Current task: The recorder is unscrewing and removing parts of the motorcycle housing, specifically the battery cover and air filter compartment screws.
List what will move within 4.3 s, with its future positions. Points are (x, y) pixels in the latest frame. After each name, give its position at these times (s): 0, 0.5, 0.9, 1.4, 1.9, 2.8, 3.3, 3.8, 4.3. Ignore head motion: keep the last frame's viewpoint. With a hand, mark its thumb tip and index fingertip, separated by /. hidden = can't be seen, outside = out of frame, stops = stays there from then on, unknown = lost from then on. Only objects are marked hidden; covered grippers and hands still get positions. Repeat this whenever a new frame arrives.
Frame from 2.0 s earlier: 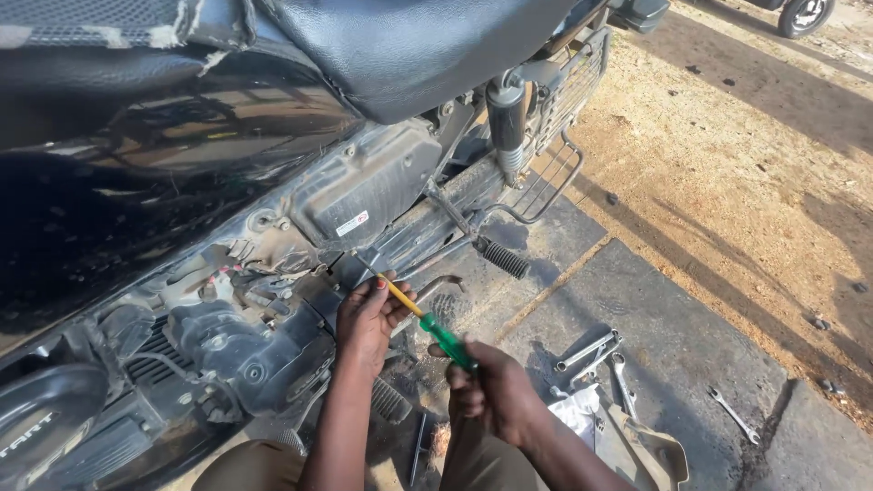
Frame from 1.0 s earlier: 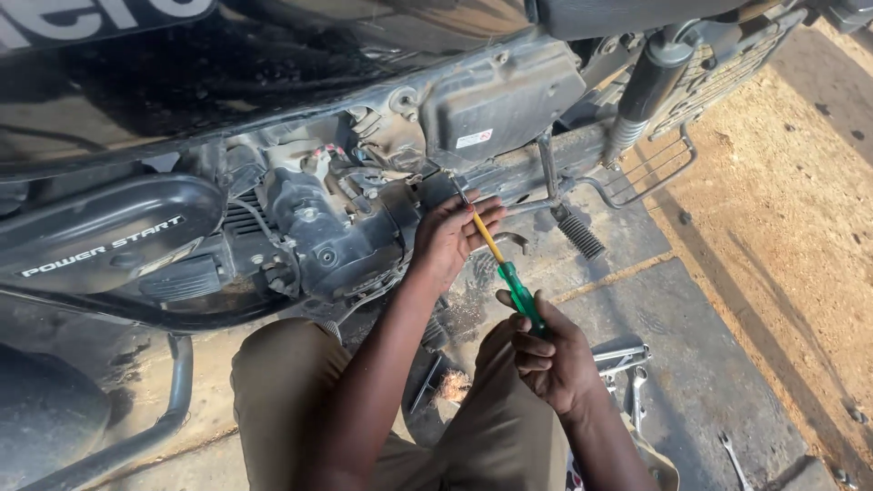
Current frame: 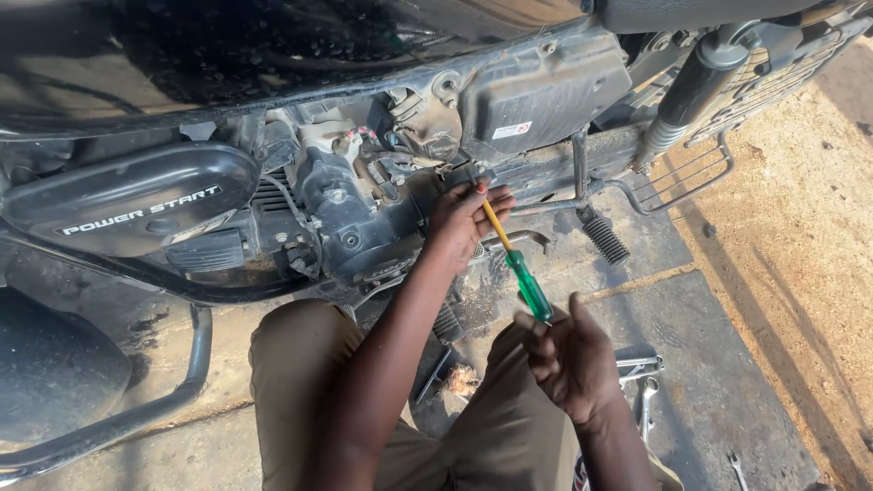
green-handled screwdriver with yellow shaft: (511, 254) (577, 248) (582, 245) (574, 250) (578, 248) (561, 257) (567, 285) (605, 290) (526, 222)
left hand: (482, 187)/(492, 186) (537, 177)/(545, 169) (539, 179)/(545, 176) (551, 183)/(554, 186) (545, 178)/(548, 176) (532, 171)/(541, 167) (515, 158)/(528, 166) (542, 190)/(550, 185) (469, 145)/(469, 116)
right hand: (569, 305)/(540, 293) (608, 291)/(594, 282) (606, 287)/(607, 269) (607, 291)/(599, 259) (588, 296)/(601, 261) (584, 291)/(586, 266) (571, 318)/(571, 303) (606, 329)/(606, 302) (545, 269)/(555, 238)

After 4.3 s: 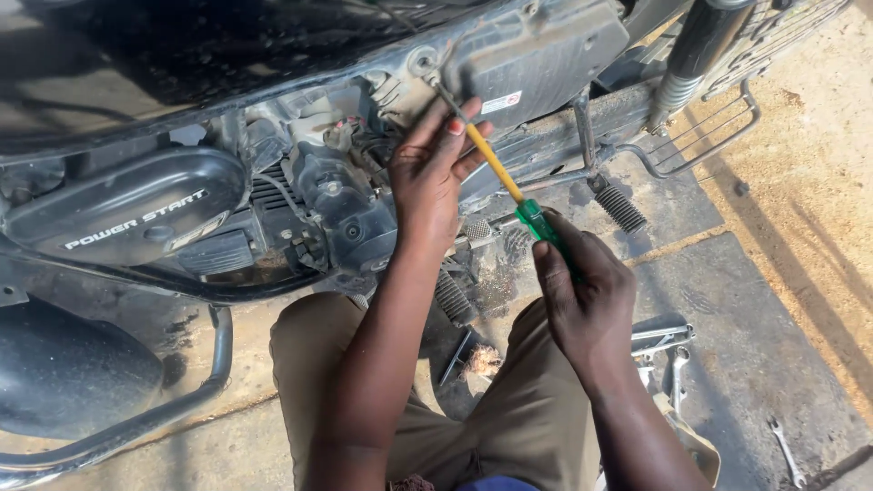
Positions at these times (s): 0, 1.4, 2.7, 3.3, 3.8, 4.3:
green-handled screwdriver with yellow shaft: (520, 200) (511, 200) (514, 202) (509, 208) (508, 207) (498, 209)
left hand: (455, 125)/(454, 94) (503, 166)/(515, 164) (485, 167)/(507, 152) (495, 175)/(512, 150) (475, 164)/(502, 139) (476, 167)/(491, 153)
right hand: (541, 248)/(550, 214) (525, 283)/(552, 238) (536, 268)/(548, 235) (527, 283)/(533, 254) (532, 277)/(541, 243) (516, 286)/(534, 238)

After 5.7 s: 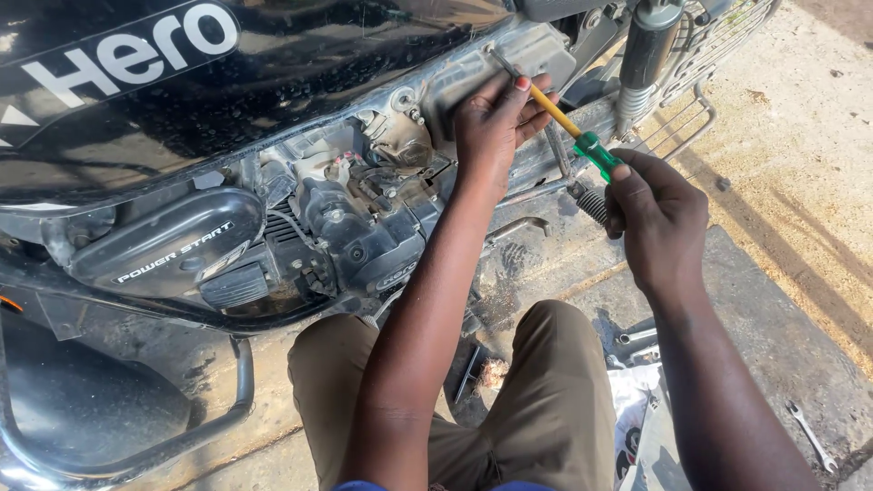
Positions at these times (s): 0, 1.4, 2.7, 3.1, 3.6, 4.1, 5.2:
green-handled screwdriver with yellow shaft: (577, 135) (564, 137) (600, 130) (591, 128) (580, 129) (577, 136) (586, 138)
left hand: (523, 80)/(535, 73) (550, 104)/(560, 106) (544, 80)/(544, 67) (535, 80)/(543, 75) (547, 95)/(564, 93) (540, 88)/(558, 75) (544, 95)/(557, 82)
right hand: (618, 169)/(610, 160) (620, 187)/(628, 150) (647, 161)/(635, 148) (626, 166)/(625, 147) (623, 181)/(621, 147) (620, 189)/(625, 153) (612, 199)/(627, 156)

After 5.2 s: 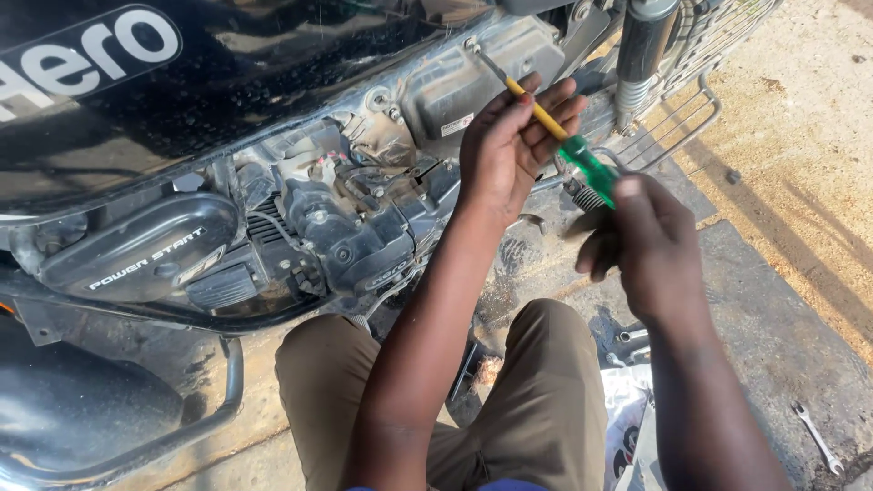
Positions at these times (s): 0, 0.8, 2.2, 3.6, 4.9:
green-handled screwdriver with yellow shaft: (565, 140) (547, 155) (459, 176) (557, 199) (639, 123)
left hand: (522, 95)/(538, 81) (505, 89)/(526, 76) (461, 175)/(419, 130) (570, 142)/(572, 127) (583, 74)/(593, 63)
right hand: (589, 206)/(604, 162) (578, 199)/(580, 171) (534, 23)/(539, 50) (608, 237)/(586, 229) (687, 135)/(666, 162)

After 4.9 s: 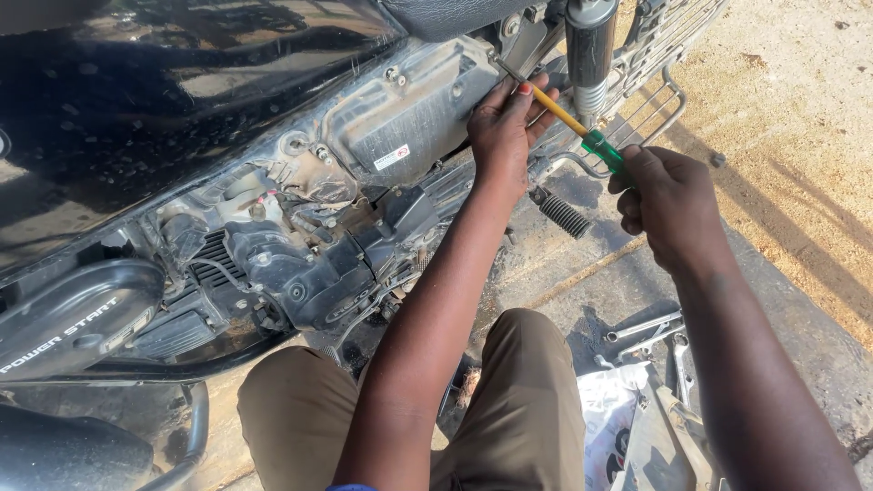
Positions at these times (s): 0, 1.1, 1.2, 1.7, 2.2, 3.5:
left hand: (525, 85)/(535, 73) (562, 98)/(575, 96) (558, 95)/(571, 89) (557, 96)/(569, 89) (551, 95)/(564, 108) (453, 173)/(355, 181)
right hand: (629, 146)/(613, 174) (626, 172)/(617, 148) (647, 163)/(611, 158) (610, 177)/(615, 144) (619, 186)/(625, 157) (473, 59)/(501, 71)

